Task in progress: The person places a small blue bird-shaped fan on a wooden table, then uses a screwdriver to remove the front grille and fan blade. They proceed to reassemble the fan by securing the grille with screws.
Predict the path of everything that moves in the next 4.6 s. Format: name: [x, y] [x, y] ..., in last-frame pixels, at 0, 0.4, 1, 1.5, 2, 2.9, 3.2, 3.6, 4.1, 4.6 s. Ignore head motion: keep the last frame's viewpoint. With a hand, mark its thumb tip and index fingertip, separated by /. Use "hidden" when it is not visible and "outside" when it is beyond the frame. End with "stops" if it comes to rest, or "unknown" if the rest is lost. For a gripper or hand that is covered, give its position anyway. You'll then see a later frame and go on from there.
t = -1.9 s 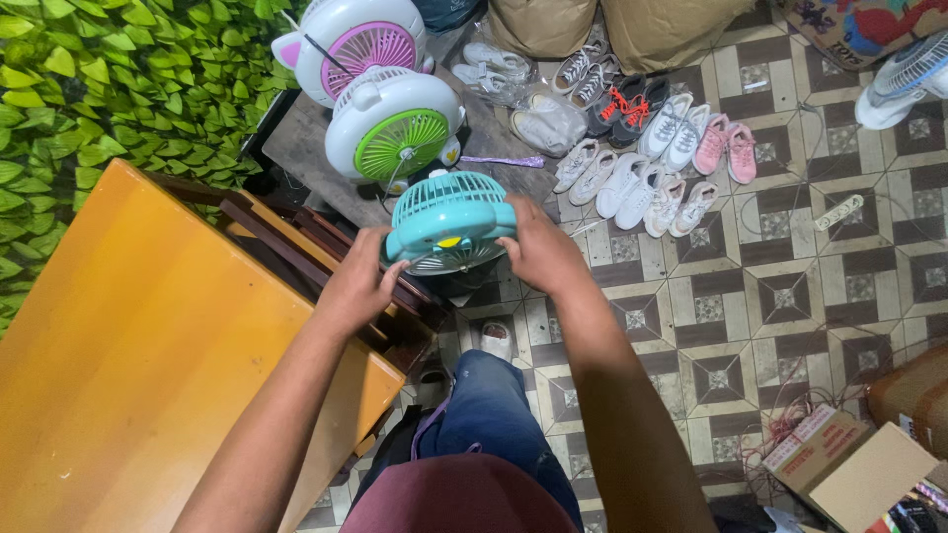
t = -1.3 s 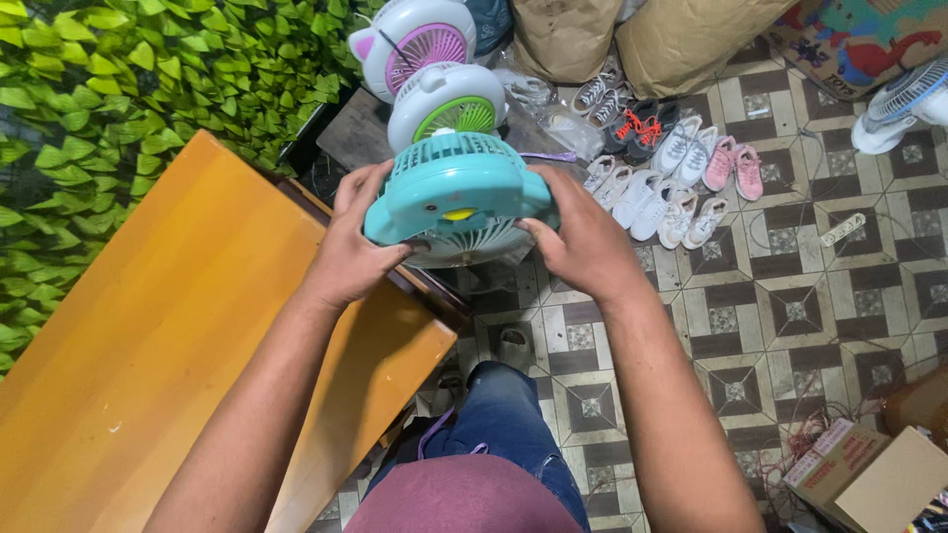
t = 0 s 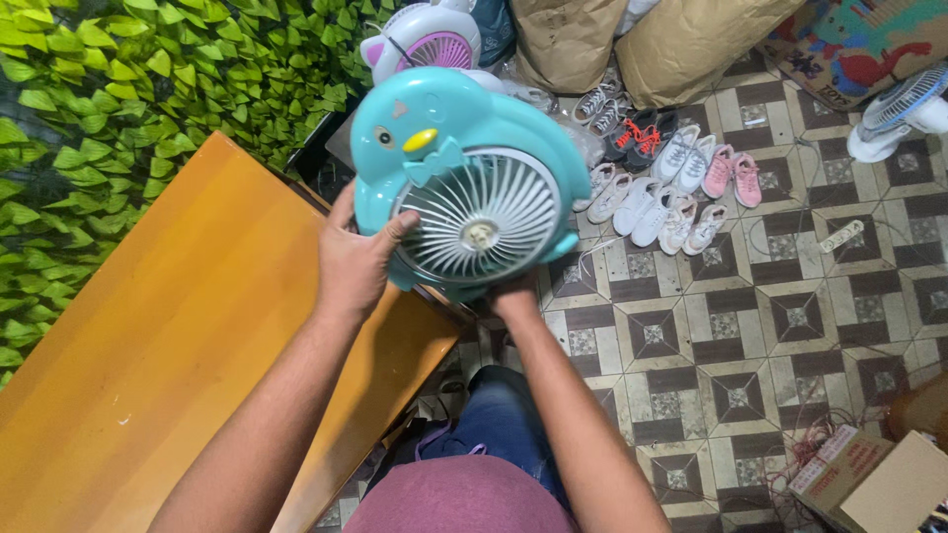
blue bird-shaped fan: [467, 185] [447, 161] [144, 254] [95, 375] [95, 415] outside outside [15, 528] [21, 518] [44, 511]
white round fan grille: [477, 225] [460, 207] [169, 268] [118, 381] [114, 419] outside outside [23, 531] [25, 523] [43, 513]
grey power cord with plug: hidden hidden [525, 244] [360, 222] [231, 306] [63, 404] [48, 414] [67, 414] [81, 405] [129, 392]
small cream cap with screw: [478, 234] [461, 215] [166, 272] [106, 390] [102, 431] outside outside outside outside outside
left hand: [417, 216]/[387, 175] [381, 199]/[361, 166] [85, 297]/[79, 290] [39, 429]/[32, 415] [43, 466]/[43, 455] outside outside outside outside outside
right hand: [499, 244]/[498, 235] [531, 266]/[531, 266] [648, 262]/[645, 273] [395, 233]/[396, 249] [250, 291]/[251, 306] [51, 391]/[60, 403] [28, 401]/[35, 410] [37, 393]/[45, 401] [48, 385]/[62, 389] [88, 381]/[100, 381]

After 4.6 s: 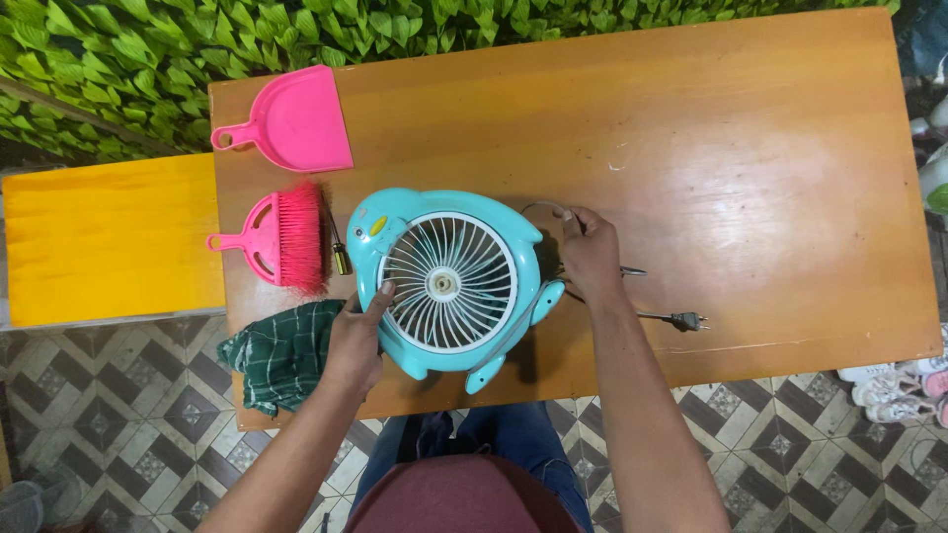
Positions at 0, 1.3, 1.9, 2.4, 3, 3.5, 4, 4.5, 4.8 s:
blue bird-shaped fan: [444, 281] [455, 275] [467, 275] [460, 276] [441, 284] [434, 285] [429, 287] stops
white round fan grille: [443, 283] [461, 272] [474, 273] [469, 274] [448, 281] [442, 284] [440, 285] [438, 281] [433, 275]
grey power cord with plug: [560, 244] [596, 207] stops
yellow and black screwdriver: [341, 258] [341, 258] [347, 247] [325, 262] [569, 247] [515, 244] [482, 256] [445, 275] [411, 287]
small cream cap with screw: [441, 284] [451, 274] [463, 274] [461, 274] [439, 289] [439, 289] [439, 289] [439, 289] hidden
left hand: [387, 287]/[392, 285] [410, 327]/[417, 322] [407, 322]/[415, 318] [419, 334]/[423, 333] [432, 324]/[397, 253] [464, 329]/[428, 267] [467, 329]/[415, 268] [458, 331]/[418, 270] [446, 321]/[413, 267]
right hand: [567, 216]/[555, 216] [313, 310]/[318, 290] [343, 301]/[348, 272] [321, 309]/[326, 290] [569, 236]/[553, 248] [500, 245]/[497, 251] [465, 259]/[472, 254] [425, 278]/[443, 267] [425, 316]/[411, 288]

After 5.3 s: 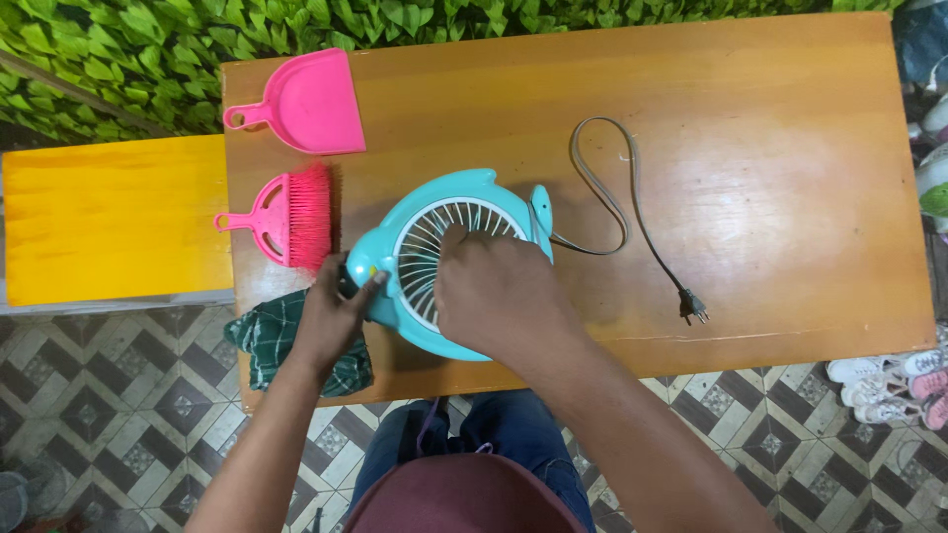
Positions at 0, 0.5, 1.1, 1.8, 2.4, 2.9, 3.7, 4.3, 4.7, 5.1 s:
yellow and black screwdriver: hidden hidden hidden hidden hidden hidden [470, 248] [493, 239] [562, 209] [548, 234]
small cream cap with screw: [469, 270] [469, 270] [469, 270] [469, 270] [469, 270] [469, 270] [469, 270] [462, 258] [460, 264] [446, 261]
left hand: [384, 276]/[362, 257] [391, 299]/[370, 277] [364, 272]/[370, 254] [359, 270]/[374, 277] [358, 274]/[372, 286] [361, 275]/[372, 286] [378, 277]/[350, 245] [457, 277]/[458, 255] [454, 276]/[450, 248] [447, 270]/[438, 247]
right hand: [454, 281]/[468, 263] [489, 267]/[491, 252] [472, 276]/[470, 258] [467, 278]/[458, 236] [442, 269]/[464, 230] [434, 275]/[442, 239] [460, 254]/[474, 239] [477, 248]/[488, 232] [549, 197]/[541, 210] [529, 226]/[544, 229]

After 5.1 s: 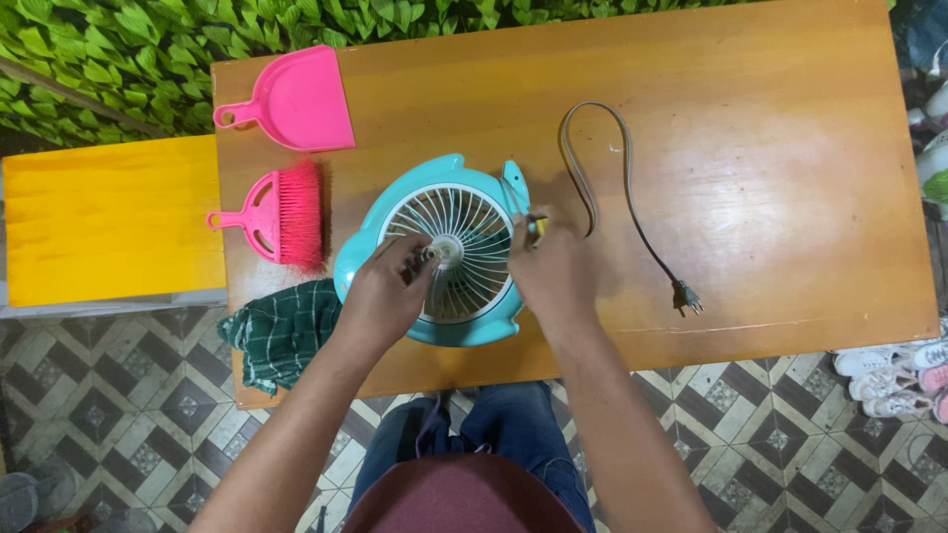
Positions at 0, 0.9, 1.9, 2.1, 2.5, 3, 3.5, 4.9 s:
blue bird-shaped fan: [436, 250] [529, 220] [556, 198] stops
white round fan grille: [446, 252] [541, 219] [572, 193] stops
grey power cord with plug: [606, 182] [644, 144] [706, 156] stops
yellow and black screwdriver: [536, 227] [641, 217] [340, 173] [349, 179] [373, 202] hidden hidden [693, 284]
pink dustpan: [302, 101] [302, 101] [302, 101] [302, 101] [354, 131] [400, 194] [394, 215] [389, 225]
small cream cap with screw: [430, 255] [360, 262] [301, 239] [298, 238] [317, 240] [355, 241] [360, 251] [357, 236]
small white plastic ring: [446, 249] [542, 219] [573, 193] stops
left hand: [435, 265]/[426, 242] [365, 271]/[360, 251] [318, 251]/[311, 235] [317, 253]/[310, 235] [332, 253]/[325, 234] [366, 251]/[360, 231] [368, 255]/[362, 240] [370, 262]/[351, 232]
right hand: [516, 219]/[532, 222] [607, 211]/[618, 229] [361, 175]/[349, 131] [370, 178]/[361, 142] [389, 204]/[394, 196] [384, 262]/[393, 263] [412, 276]/[417, 232] [660, 264]/[700, 249]

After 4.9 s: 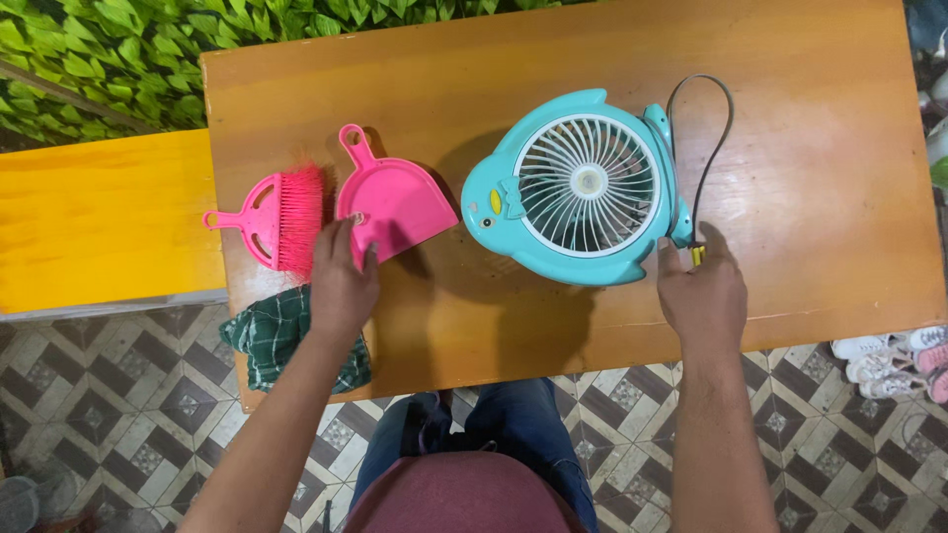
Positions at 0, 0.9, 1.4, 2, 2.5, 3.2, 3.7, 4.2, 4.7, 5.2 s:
blue bird-shaped fan: [572, 188] [567, 214] [560, 226] [548, 232] [560, 227] [548, 233] stops
white round fan grille: [588, 182] [580, 213] [573, 226] [558, 233] [580, 229] [569, 233] [565, 236] [567, 230] stops
yellow and black screwdriver: [696, 256] [637, 307] [628, 326] [617, 328] [648, 295] [559, 239] [557, 227] [555, 214] [568, 224] [581, 233]
small white plastic ring: [590, 181] [568, 212] [558, 225] [548, 231] [555, 224] hidden hidden hidden [425, 227] [369, 216]
left hand: [372, 246]/[352, 216] [442, 213]/[451, 213] [446, 220]/[453, 217] [486, 249]/[477, 191] [534, 264]/[540, 209] [508, 275]/[540, 226] [525, 267]/[532, 212] [510, 256]/[526, 211] [416, 231]/[429, 238] [368, 217]/[357, 206]
right hand: [664, 238]/[703, 221] [630, 302]/[641, 292] [618, 325]/[629, 317] [608, 328]/[623, 323] [631, 288]/[657, 270] [558, 252]/[562, 235] [550, 254]/[564, 228] [540, 238]/[572, 214] [486, 252]/[511, 225] [577, 241]/[584, 225]

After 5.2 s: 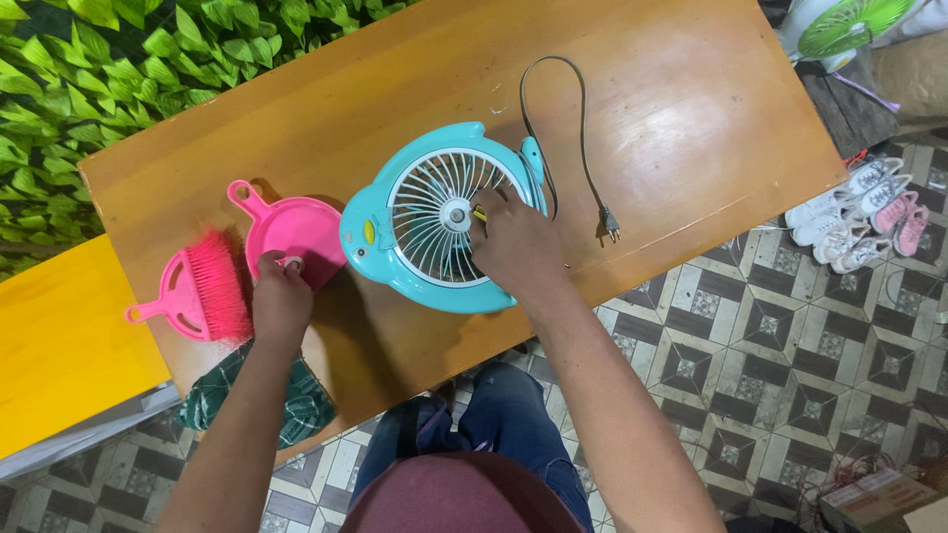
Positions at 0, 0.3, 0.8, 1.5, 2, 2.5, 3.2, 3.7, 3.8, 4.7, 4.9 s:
blue bird-shaped fan: [444, 218] [444, 218] [444, 218] [444, 218] [444, 218] [446, 219] [443, 223] [439, 228] stops
white round fan grille: [456, 215] [456, 215] [456, 215] [458, 225] [462, 225] [553, 175] [601, 279] [607, 236] [600, 222] [604, 206] [604, 206]
yellow and black screwdriver: [478, 215] [476, 220] [532, 218] hidden hidden [620, 201] [650, 312] [637, 273] [629, 260] [539, 247] [507, 243]
left hand: [293, 265]/[281, 257] [290, 260]/[278, 250] [415, 257]/[406, 217] [422, 267]/[409, 216] [427, 265]/[416, 214] [417, 270]/[410, 228] [410, 307]/[401, 255] [397, 317]/[394, 261] [394, 319]/[392, 262] [387, 317]/[399, 269] [401, 315]/[399, 268]
right hand: [477, 223]/[479, 206] [474, 227]/[472, 202] [514, 233]/[511, 202] [508, 258]/[504, 205] [510, 259]/[509, 204] [585, 223]/[606, 177] [623, 325]/[645, 293] [611, 283]/[637, 258] [606, 266]/[633, 242] [527, 241]/[531, 229] [498, 242]/[502, 231]

